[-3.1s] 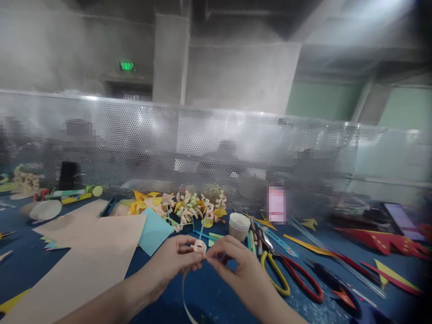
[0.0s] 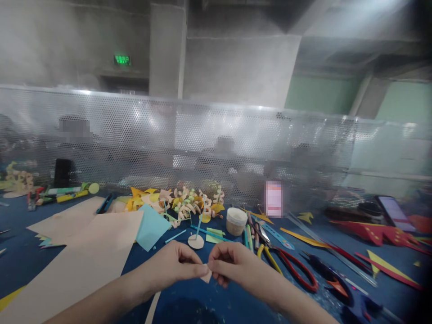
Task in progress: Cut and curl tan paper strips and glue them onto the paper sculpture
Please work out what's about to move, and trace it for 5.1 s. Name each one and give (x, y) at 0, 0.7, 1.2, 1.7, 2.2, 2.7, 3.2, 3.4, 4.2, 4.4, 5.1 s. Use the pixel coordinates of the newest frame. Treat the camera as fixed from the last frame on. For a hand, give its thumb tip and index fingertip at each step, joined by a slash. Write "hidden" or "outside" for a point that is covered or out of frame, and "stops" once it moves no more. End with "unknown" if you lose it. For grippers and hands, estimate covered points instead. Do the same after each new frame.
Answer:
tan paper strip: (207, 274) (204, 273) (204, 276) (203, 270) (191, 278) (192, 286) (192, 289) (191, 289) (188, 302) (188, 306) (191, 300)
left hand: (210, 270)/(208, 279) (209, 270)/(205, 277) (211, 271)/(205, 283) (207, 265)/(200, 275) (194, 276)/(193, 286) (193, 288)/(193, 298) (195, 291)/(194, 302) (195, 290)/(194, 303) (193, 295)/(189, 303) (192, 300)/(193, 306) (187, 305)/(191, 316)
right hand: (208, 266)/(212, 271) (207, 267)/(212, 272) (209, 269)/(212, 272) (200, 260)/(206, 270) (192, 268)/(196, 278) (192, 274)/(197, 288) (192, 274)/(196, 288) (192, 275)/(197, 288) (190, 285)/(193, 294) (190, 285)/(194, 296) (191, 279)/(196, 292)

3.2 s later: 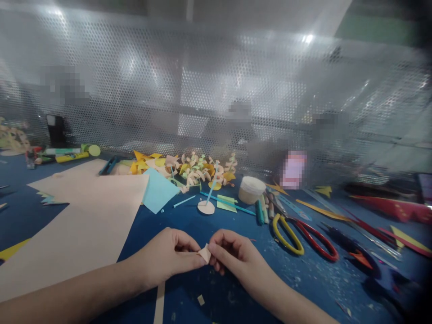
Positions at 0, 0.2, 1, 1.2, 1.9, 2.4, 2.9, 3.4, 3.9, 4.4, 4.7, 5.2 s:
tan paper strip: (205, 255) (204, 255) (200, 267) (201, 271) (204, 266) (203, 269) (198, 264) (198, 263) (198, 262) (204, 256) stops
left hand: (209, 258)/(206, 266) (209, 257)/(207, 267) (207, 261)/(201, 267) (206, 266)/(205, 270) (200, 270)/(205, 280) (211, 265)/(208, 280) (207, 256)/(204, 265) (209, 248)/(206, 265) (206, 252)/(205, 265) (203, 271)/(207, 268) (204, 277)/(208, 276) (206, 271)/(212, 274)
right hand: (206, 242)/(209, 254) (206, 243)/(210, 254) (204, 252)/(206, 259) (203, 253)/(206, 261) (204, 247)/(208, 257) (205, 249)/(209, 258) (202, 252)/(210, 260) (202, 250)/(209, 260) (204, 248)/(211, 261) (207, 244)/(209, 252) stops

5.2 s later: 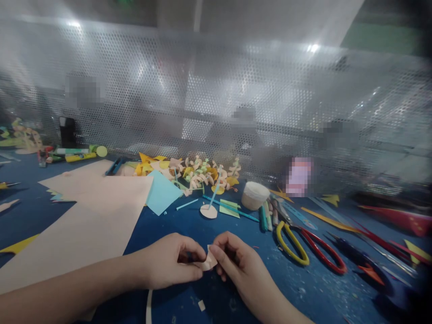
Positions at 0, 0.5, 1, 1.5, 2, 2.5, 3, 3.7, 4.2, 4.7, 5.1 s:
tan paper strip: (208, 262) (208, 261) (208, 265) (204, 274) (204, 257) (202, 261) (202, 266) (202, 263) (202, 269) (197, 262) (215, 256)
left hand: (208, 275)/(213, 278) (208, 263)/(210, 273) (207, 269)/(211, 277) (215, 262)/(214, 280) (210, 251)/(203, 275) (208, 256)/(206, 272) (203, 257)/(206, 273) (208, 255)/(205, 276) (207, 260)/(207, 262) (209, 246)/(204, 250) (209, 255)/(210, 258)
right hand: (208, 245)/(214, 258) (210, 245)/(214, 257) (209, 247)/(214, 260) (208, 249)/(214, 261) (205, 253)/(212, 265) (206, 251)/(208, 256) (207, 254)/(206, 258) (211, 249)/(206, 252) (205, 255)/(209, 265) (208, 269)/(200, 263) (211, 256)/(215, 266)

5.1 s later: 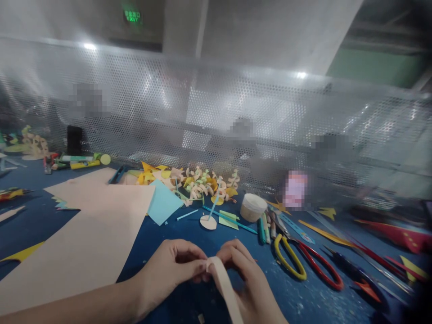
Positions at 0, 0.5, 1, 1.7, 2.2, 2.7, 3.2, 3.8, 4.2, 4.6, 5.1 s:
tan paper strip: (216, 267) (219, 257) (223, 257) (219, 254) (213, 245) (213, 258) (208, 268) (205, 269) (205, 265) (203, 272) (208, 284)
left hand: (211, 265)/(211, 269) (214, 270)/(212, 266) (212, 275)/(211, 274) (211, 269)/(209, 280) (204, 273)/(209, 286) (213, 262)/(209, 266) (213, 259)/(206, 266) (211, 258)/(206, 264) (209, 255)/(206, 261) (212, 258)/(209, 268) (215, 264)/(213, 272)
right hand: (213, 267)/(216, 277) (209, 259)/(209, 265) (211, 260)/(214, 270) (210, 262)/(205, 262) (213, 265)/(204, 263) (214, 260)/(214, 272) (213, 256)/(212, 251) (210, 259)/(212, 257) (214, 270)/(207, 256) (214, 274)/(203, 273) (217, 275)/(215, 276)

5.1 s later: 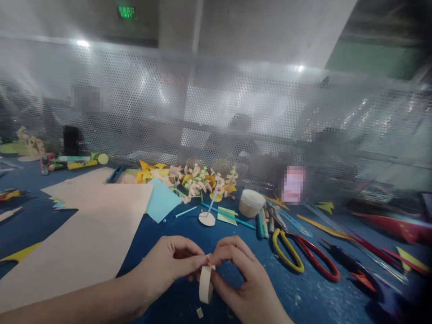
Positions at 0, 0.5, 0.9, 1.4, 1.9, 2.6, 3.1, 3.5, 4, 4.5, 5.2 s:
tan paper strip: (205, 279) (213, 268) (215, 259) (214, 257) (206, 248) (207, 264) (201, 260) (207, 273) (202, 244) (207, 243) (203, 254)
left hand: (211, 259)/(210, 267) (210, 266)/(210, 259) (209, 269)/(208, 269) (207, 268)/(207, 277) (207, 271)/(208, 279) (206, 260)/(202, 260) (208, 246)/(199, 249) (211, 257)/(204, 260) (211, 273)/(208, 261) (208, 267)/(207, 271) (200, 263)/(207, 271)
right hand: (214, 270)/(212, 271) (210, 258)/(215, 262) (208, 253)/(212, 268) (211, 254)/(221, 276) (206, 263)/(204, 261) (209, 254)/(208, 261) (211, 263)/(204, 252) (211, 261)/(209, 264) (210, 258)/(211, 257) (209, 256)/(212, 251) (212, 261)/(208, 264)

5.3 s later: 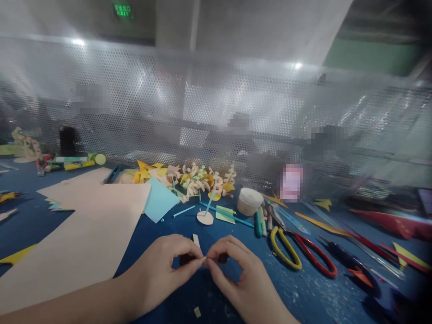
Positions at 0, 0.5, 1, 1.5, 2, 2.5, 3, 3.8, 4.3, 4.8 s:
tan paper strip: (200, 252) (204, 263) (200, 259) (197, 269) (203, 246) (207, 247) (208, 250) (199, 272) (195, 265) (202, 259)
left hand: (202, 259)/(206, 269) (204, 255)/(202, 258) (205, 247)/(199, 251) (207, 254)/(202, 257) (206, 259)/(208, 260) (207, 267)/(205, 264) (203, 267)/(206, 274) (206, 256)/(201, 259) (205, 247)/(198, 253) (207, 256)/(202, 261)
right hand: (211, 260)/(209, 266) (206, 252)/(207, 267) (210, 255)/(206, 248) (207, 266)/(204, 266) (203, 258)/(207, 257) (203, 259)/(211, 267) (210, 258)/(207, 260) (206, 253)/(205, 262) (209, 264)/(199, 255) (206, 266)/(203, 267)

